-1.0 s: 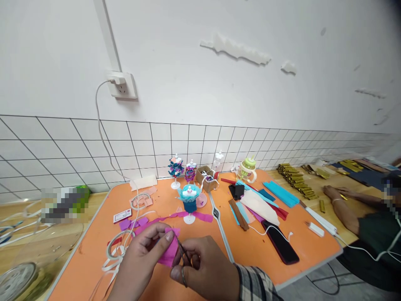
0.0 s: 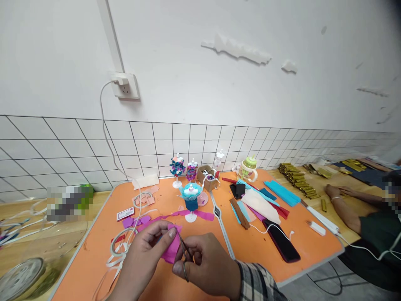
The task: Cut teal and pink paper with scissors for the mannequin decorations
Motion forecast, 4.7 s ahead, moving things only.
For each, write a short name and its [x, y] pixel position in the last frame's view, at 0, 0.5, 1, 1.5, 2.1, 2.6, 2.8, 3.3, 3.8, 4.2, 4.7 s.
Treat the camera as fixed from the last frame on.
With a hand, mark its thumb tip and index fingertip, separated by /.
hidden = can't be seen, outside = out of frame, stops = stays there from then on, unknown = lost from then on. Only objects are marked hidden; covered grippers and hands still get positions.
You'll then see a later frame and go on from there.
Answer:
small metal scissors: [184, 247] [181, 242] [179, 234] [180, 236] [181, 240] [180, 242] [180, 244] [181, 245] [181, 243] [183, 240] [199, 222]
pink paper piece: [172, 246] [167, 245] [164, 240] [163, 245] [165, 244] [167, 246] [167, 246] [168, 246] [170, 243] [170, 243] [177, 239]
left hand: [179, 229]/[175, 235] [176, 223]/[172, 229] [172, 215]/[171, 220] [173, 218]/[171, 225] [173, 219]/[171, 226] [173, 223]/[171, 228] [175, 225]/[171, 228] [176, 226]/[172, 228] [177, 225]/[172, 227] [171, 222]/[170, 225] [180, 225]/[177, 231]
right hand: [172, 273]/[177, 270] [169, 266]/[172, 262] [168, 259]/[171, 253] [169, 261]/[171, 255] [168, 263]/[171, 259] [167, 265]/[172, 263] [166, 268]/[171, 265] [167, 267]/[171, 265] [168, 267]/[171, 263] [172, 261]/[173, 257] [185, 228]/[192, 221]

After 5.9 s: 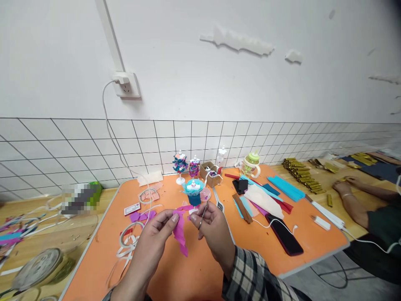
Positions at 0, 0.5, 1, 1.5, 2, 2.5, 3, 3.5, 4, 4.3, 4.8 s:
small metal scissors: [204, 214] [205, 213] [201, 212] [196, 212] [196, 210] [200, 209] [199, 204] [202, 206] [185, 250] [188, 248] [187, 244]
pink paper piece: [180, 228] [177, 227] [177, 236] [175, 241] [173, 228] [173, 229] [177, 218] [170, 222] [173, 213] [174, 217] [174, 218]
left hand: [181, 214]/[181, 217] [179, 214]/[177, 208] [185, 219]/[179, 208] [183, 224]/[177, 212] [181, 218]/[176, 227] [180, 214]/[175, 211] [180, 216]/[174, 230] [177, 216]/[170, 229] [178, 213]/[176, 220] [183, 219]/[180, 225] [181, 221]/[181, 223]
right hand: [189, 218]/[199, 216] [193, 216]/[196, 214] [183, 220]/[197, 214] [179, 230]/[194, 215] [178, 223]/[191, 212] [178, 224]/[195, 211] [178, 213]/[198, 203] [183, 216]/[193, 209] [169, 279]/[174, 259] [173, 277]/[179, 256] [172, 271]/[180, 258]

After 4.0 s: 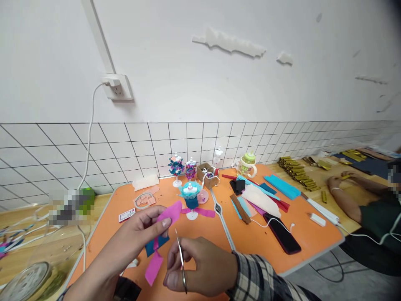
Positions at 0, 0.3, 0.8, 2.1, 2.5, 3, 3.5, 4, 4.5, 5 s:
pink paper piece: [168, 219] [169, 224] [169, 225] [164, 234] [168, 235] [165, 233] [165, 236] [164, 237] [162, 239] [164, 243]
teal paper piece: [155, 244] [154, 247] [152, 251] [150, 252] hidden hidden hidden hidden hidden hidden
left hand: [173, 220]/[171, 226] [178, 225]/[176, 232] [177, 228]/[177, 229] [173, 225]/[169, 237] [175, 229]/[170, 238] [176, 228]/[171, 236] [177, 232]/[171, 238] [177, 234]/[171, 239] [173, 232]/[168, 242] [173, 232]/[167, 243]
right hand: [165, 291]/[170, 268] [168, 289]/[175, 265] [168, 282]/[177, 267] [164, 289]/[172, 285] [161, 292]/[173, 286] [162, 289]/[173, 285] [166, 288]/[171, 284] [162, 295]/[172, 289] [162, 300]/[170, 292] outside/[168, 296]

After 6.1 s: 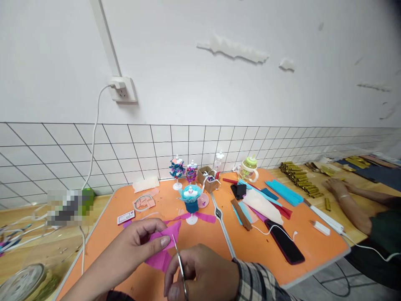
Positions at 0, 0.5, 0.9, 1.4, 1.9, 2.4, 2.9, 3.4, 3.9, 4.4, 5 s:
teal paper piece: hidden [147, 239] [148, 239] [145, 241] [143, 246] [143, 246] [143, 245] [143, 244] [141, 247] stops
left hand: [173, 236]/[167, 248] [174, 235]/[168, 245] [175, 233]/[167, 245] [173, 237]/[167, 248] [173, 240]/[165, 252] [172, 240]/[164, 251] [172, 241]/[165, 251] [171, 241]/[164, 252] [170, 241]/[163, 250] [169, 241]/[162, 252] [170, 244]/[164, 255]
right hand: outside/[165, 295] outside/[170, 290] outside/[169, 290] outside/[167, 296] outside/[167, 298] outside/[166, 299] outside outside outside outside outside

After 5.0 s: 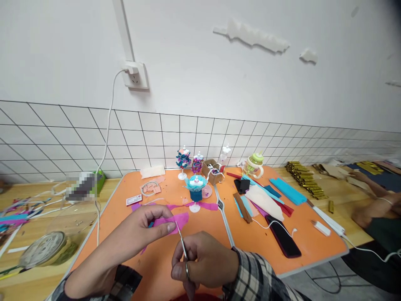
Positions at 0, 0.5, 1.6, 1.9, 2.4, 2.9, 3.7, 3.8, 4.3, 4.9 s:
left hand: [179, 223]/[172, 232] [179, 227]/[172, 234] [180, 226]/[174, 234] [180, 226]/[174, 234] [182, 226]/[174, 233] [179, 225]/[173, 233] [180, 224]/[172, 233] [180, 224]/[172, 233] [181, 224]/[173, 232] [175, 220]/[175, 215]
right hand: [164, 282]/[172, 275] [164, 291]/[172, 277] [161, 286]/[171, 278] [165, 278]/[173, 275] [166, 279]/[171, 275] [166, 278]/[171, 276] [163, 284]/[166, 276] [165, 284]/[167, 275] [162, 282]/[166, 274] [171, 280]/[171, 263]

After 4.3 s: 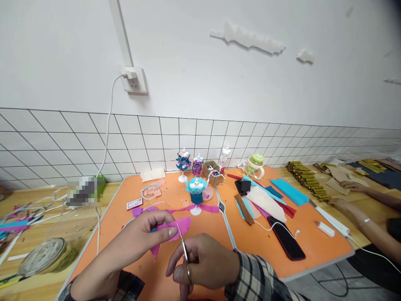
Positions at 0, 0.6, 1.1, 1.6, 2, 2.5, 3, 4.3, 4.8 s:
left hand: [181, 229]/[173, 237] [175, 224]/[175, 219] [177, 230]/[176, 220] [177, 231]/[178, 220] [178, 225]/[174, 233] [180, 222]/[176, 230] [178, 221]/[175, 228] [181, 220]/[175, 216] [180, 220]/[176, 215]
right hand: [163, 290]/[167, 281] [172, 287]/[172, 269] [171, 287]/[176, 274] [173, 284]/[177, 275] [177, 284]/[176, 278] [174, 285]/[176, 275] [169, 289]/[174, 274] [172, 283]/[176, 274] [172, 283]/[175, 281]

